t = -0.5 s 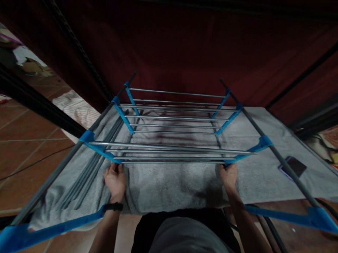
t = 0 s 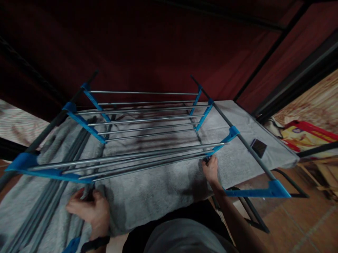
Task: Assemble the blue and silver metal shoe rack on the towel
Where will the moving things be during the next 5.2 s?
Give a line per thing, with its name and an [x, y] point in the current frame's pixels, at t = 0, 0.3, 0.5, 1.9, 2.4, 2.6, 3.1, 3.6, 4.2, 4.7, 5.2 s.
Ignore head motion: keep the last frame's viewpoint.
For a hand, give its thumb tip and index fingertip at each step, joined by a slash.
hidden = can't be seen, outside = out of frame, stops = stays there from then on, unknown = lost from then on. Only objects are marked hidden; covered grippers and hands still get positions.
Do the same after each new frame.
blue and silver metal shoe rack: [156, 134] [155, 134] [155, 133] [161, 130] [161, 130] [161, 130] [156, 135] [152, 141] [144, 142] stops
right hand: [204, 162]/[209, 156] [203, 163]/[210, 155] [207, 157]/[216, 150] [219, 139]/[229, 132] [217, 140]/[228, 132] [218, 139]/[227, 133] [229, 135]/[224, 134] [203, 154]/[204, 145] [185, 147]/[181, 140] stops

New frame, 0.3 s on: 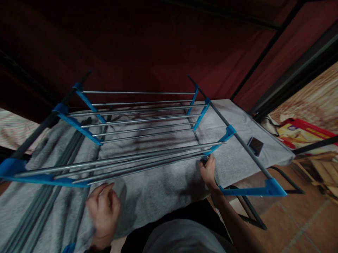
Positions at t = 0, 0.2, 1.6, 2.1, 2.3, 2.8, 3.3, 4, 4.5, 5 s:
blue and silver metal shoe rack: [152, 134] [152, 134] [157, 131] [158, 131] [157, 131] [152, 136] [148, 143] [140, 144] stops
left hand: [113, 193]/[113, 185] [137, 179]/[143, 173] [174, 147]/[182, 140] [174, 146]/[182, 139] [175, 145]/[182, 139] [165, 148]/[173, 142] [144, 151]/[147, 147] [53, 186]/[42, 188] [33, 173]/[30, 167] [18, 179]/[29, 169]
right hand: [201, 162]/[208, 154] [205, 157]/[214, 149] [216, 139]/[226, 131] [215, 139]/[224, 132] [215, 139]/[224, 132] [226, 135]/[221, 133] [200, 154]/[201, 145] [182, 148]/[178, 141] stops

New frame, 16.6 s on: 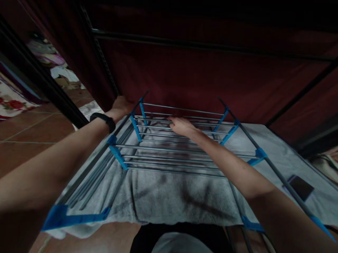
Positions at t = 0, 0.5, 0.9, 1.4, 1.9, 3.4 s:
right hand: [172, 124]/[168, 121] [164, 123]/[163, 122] stops

